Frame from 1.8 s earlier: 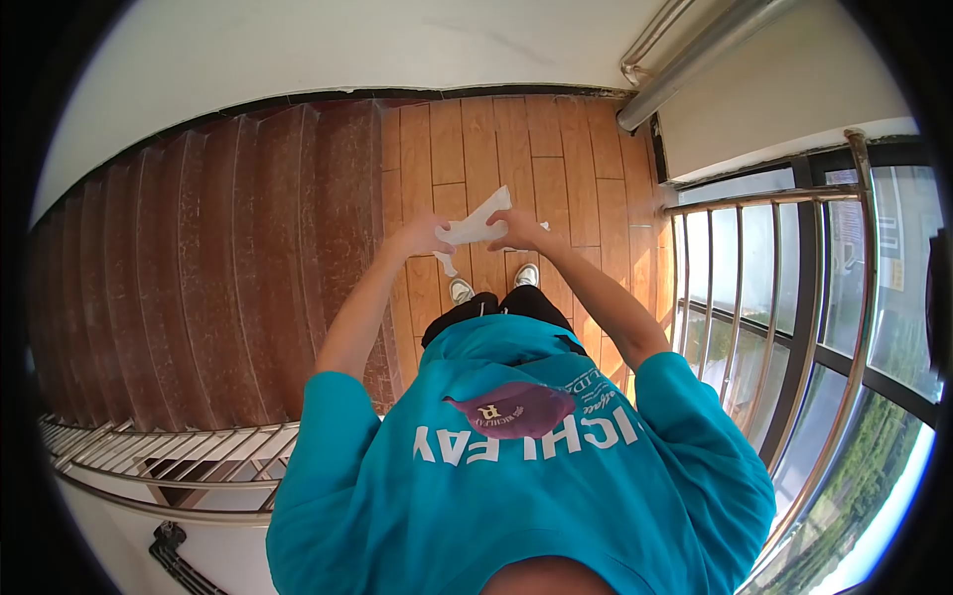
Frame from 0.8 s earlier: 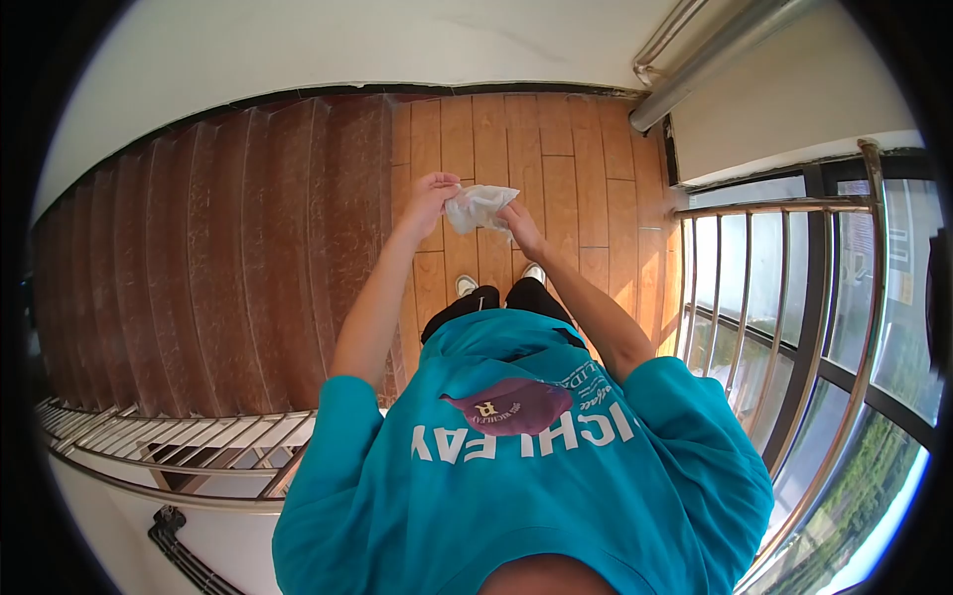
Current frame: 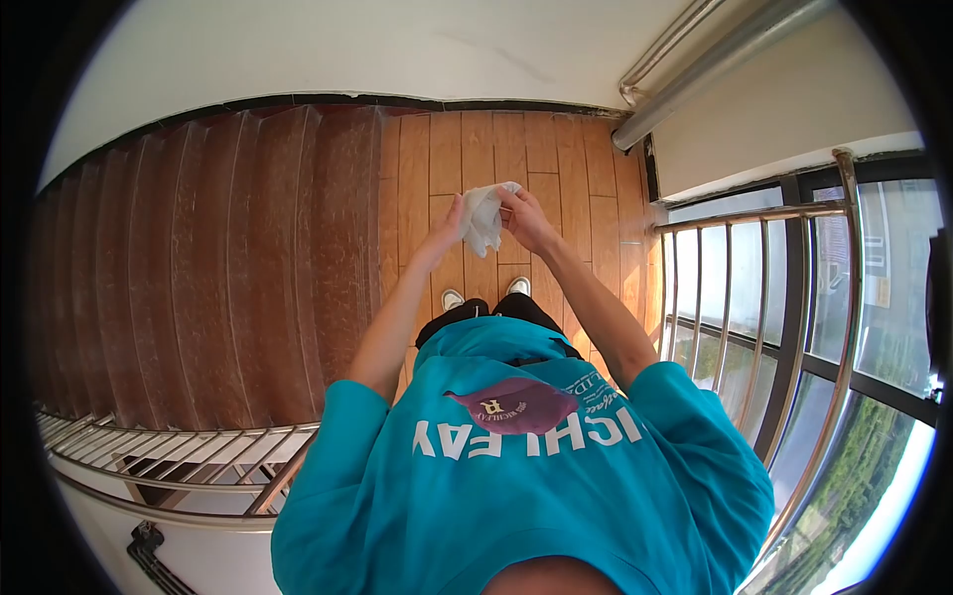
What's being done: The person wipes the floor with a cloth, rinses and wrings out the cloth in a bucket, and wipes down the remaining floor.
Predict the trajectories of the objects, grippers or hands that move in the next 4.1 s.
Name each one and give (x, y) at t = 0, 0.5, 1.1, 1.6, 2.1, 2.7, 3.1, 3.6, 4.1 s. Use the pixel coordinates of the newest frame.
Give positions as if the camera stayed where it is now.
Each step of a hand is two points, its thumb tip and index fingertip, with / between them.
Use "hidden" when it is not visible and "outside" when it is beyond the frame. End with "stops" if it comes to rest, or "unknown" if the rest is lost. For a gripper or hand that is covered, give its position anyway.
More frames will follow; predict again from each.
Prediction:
white cleaning cloth: (481, 216) (482, 209) (468, 227) (462, 234) (440, 234) (442, 212) (454, 190) (452, 172) (455, 142)
left hand: (460, 197)/(465, 206) (467, 209)/(464, 198) (450, 205)/(475, 218) (445, 218)/(471, 235) (423, 220)/(426, 218) (426, 213)/(414, 210) (443, 180)/(436, 173) (445, 194)/(439, 182) (458, 152)/(452, 139)
right hand: (499, 188)/(490, 189) (496, 191)/(489, 189) (474, 202)/(470, 205) (470, 207)/(462, 208) (452, 218)/(449, 218) (457, 208)/(465, 206) (469, 177)/(474, 174) (465, 191)/(465, 180) (457, 150)/(454, 140)

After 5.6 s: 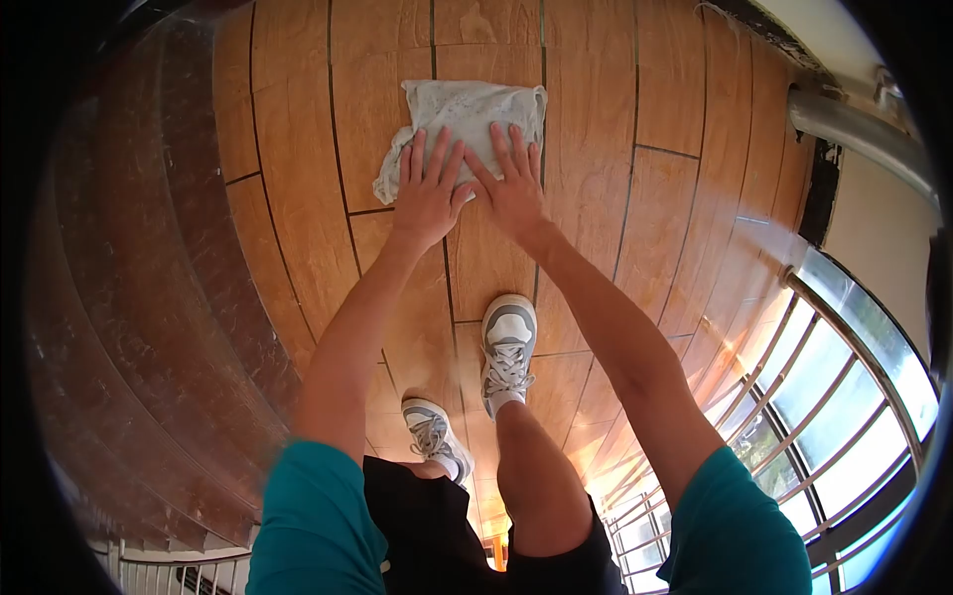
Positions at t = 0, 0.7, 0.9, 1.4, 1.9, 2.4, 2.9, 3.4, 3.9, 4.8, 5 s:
white cleaning cloth: (468, 125) (413, 135) (424, 185) (441, 191) (576, 70) (586, 48) (614, 234) (662, 90) (669, 70) (643, 253) (677, 207)
left hand: (471, 185)/(459, 143) (420, 174)/(412, 136) (431, 241)/(424, 205) (457, 235)/(442, 199) (579, 115)/(573, 73) (586, 83)/(586, 44) (613, 273)/(616, 243) (655, 111)/(664, 83) (673, 75)/(674, 40) (638, 283)/(649, 253) (668, 232)/(688, 207)
right hand: (471, 184)/(465, 151) (428, 167)/(416, 140) (435, 238)/(426, 209) (461, 250)/(453, 219) (591, 111)/(582, 84) (593, 85)/(588, 54) (628, 286)/(628, 257) (664, 109)/(676, 86) (671, 75)/(683, 49) (640, 284)/(654, 255) (669, 233)/(688, 208)

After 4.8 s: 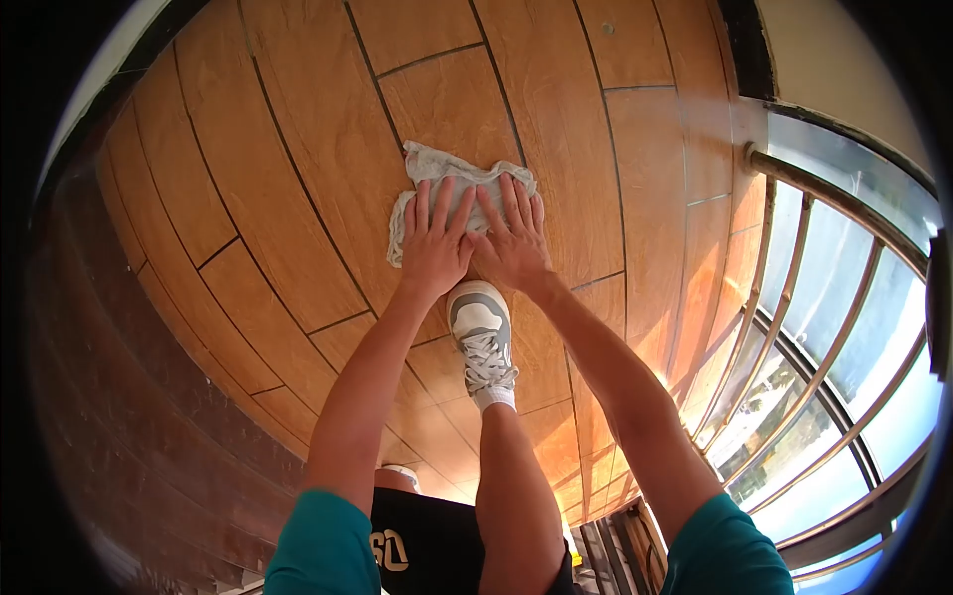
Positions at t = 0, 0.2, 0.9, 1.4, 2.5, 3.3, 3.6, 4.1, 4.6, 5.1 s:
white cleaning cloth: (463, 189) (479, 111) outside outside (575, 103) outside (576, 52) (579, 79) (638, 109) (660, 31)
left hand: (474, 228)/(469, 185) (482, 148)/(491, 104) outside outside (586, 138)/(582, 101) unknown
right hand: (476, 229)/(482, 185) (483, 149)/(500, 105) outside outside (601, 131)/(591, 102) outside (593, 88)/(588, 58) (595, 118)/(588, 89) (659, 138)/(654, 111) (671, 62)/(667, 38)

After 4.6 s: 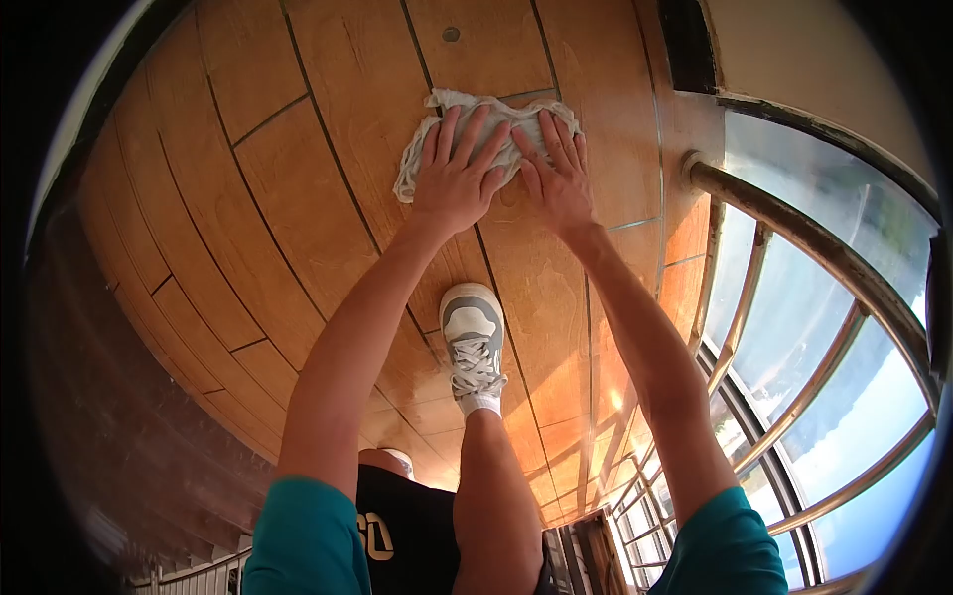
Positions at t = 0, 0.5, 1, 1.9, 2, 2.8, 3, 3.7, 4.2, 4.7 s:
white cleaning cloth: (493, 131) (530, 23) (496, 187) (491, 192) (508, 185) (580, 199) (552, 250) outside (532, 37) (493, 263)
left hand: (503, 169)/(509, 127) (517, 56)/(530, 18) unknown
right hand: (523, 163)/(516, 130) (549, 60)/(543, 30) (510, 233)/(511, 202) (502, 237)/(501, 203) (524, 225)/(525, 189) (593, 253)/(596, 222) (573, 286)/(570, 258) (571, 5)/outside (560, 67)/(546, 40) (515, 302)/(504, 272)

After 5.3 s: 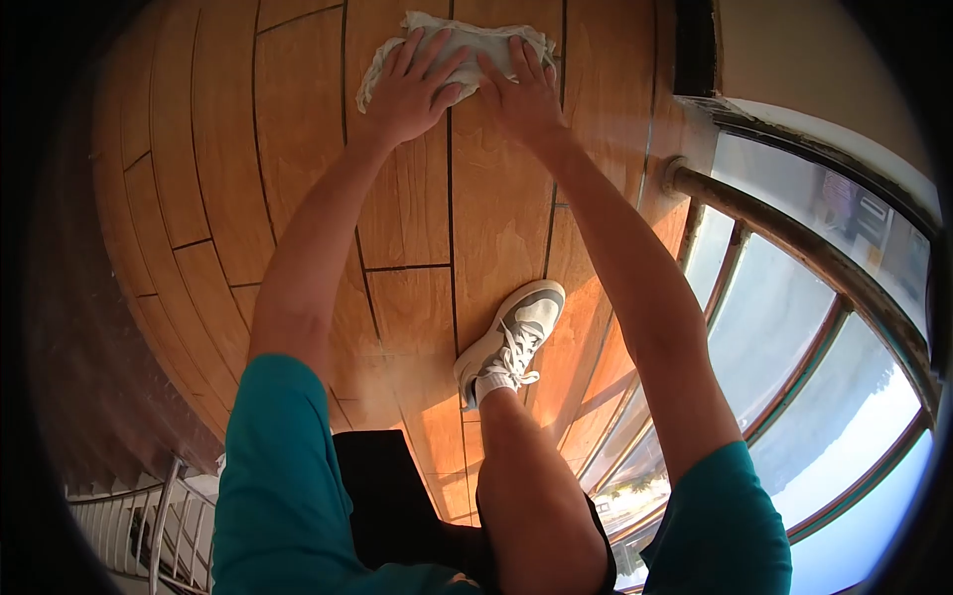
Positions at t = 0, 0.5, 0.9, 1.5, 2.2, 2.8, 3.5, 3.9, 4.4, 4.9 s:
white cleaning cloth: (463, 54) (371, 268) (374, 277) (428, 332) (500, 305) (602, 208) (416, 334) (322, 171) (321, 325) (222, 230)
left hand: (460, 84)/(471, 46) (379, 303)/(377, 273) (381, 302)/(378, 275) (433, 359)/(438, 336) (494, 335)/(512, 312) (585, 230)/(609, 211) (415, 360)/(424, 340) (329, 201)/(328, 169) (333, 354)/(325, 332) (232, 259)/(223, 230)
right hand: (478, 82)/(477, 53) (390, 298)/(383, 270) (397, 294)/(384, 270) (448, 359)/(440, 337) (517, 338)/(518, 316) (604, 244)/(610, 218) (433, 358)/(428, 333) (339, 196)/(335, 165) (338, 352)/(328, 330) (232, 246)/(231, 221)

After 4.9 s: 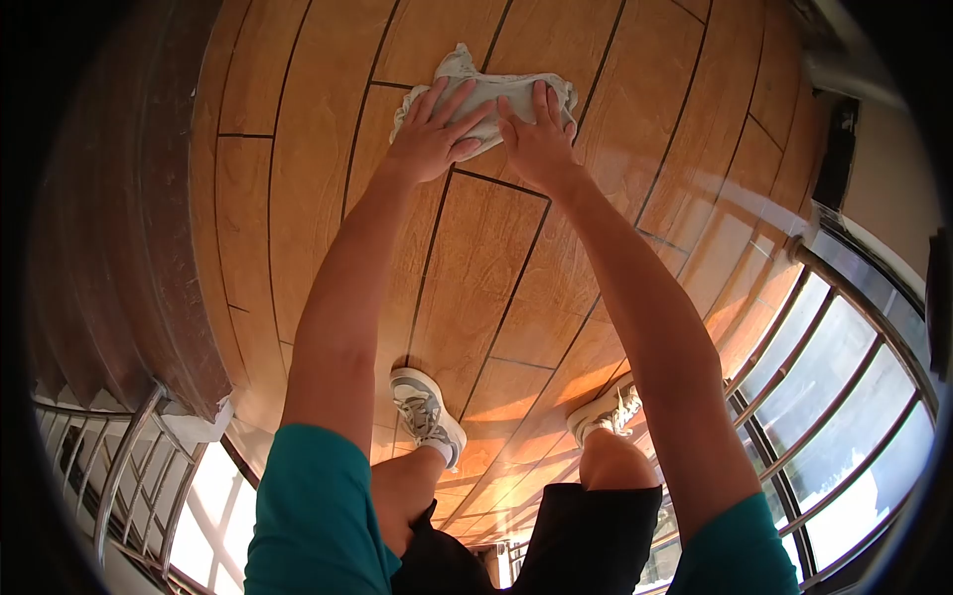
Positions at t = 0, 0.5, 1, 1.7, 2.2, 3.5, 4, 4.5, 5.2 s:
white cleaning cloth: (490, 103) (482, 99) (469, 29) (369, 78) (345, 36) (263, 57) (257, 100) (262, 191) (247, 197)
left hand: (477, 141)/(492, 104) (474, 142)/(491, 101) (455, 67)/(473, 32) (353, 118)/(369, 86) (331, 77)/(346, 42) (259, 80)/(263, 55) (264, 138)/(263, 108) (275, 228)/(272, 198) (265, 235)/(255, 203)
right hand: (502, 127)/(502, 102) (502, 118)/(497, 95) (485, 51)/(482, 28) (382, 120)/(379, 94) (354, 57)/(361, 35) (277, 64)/(279, 51) (279, 116)/(273, 101) (287, 208)/(274, 193) (269, 219)/(265, 201)

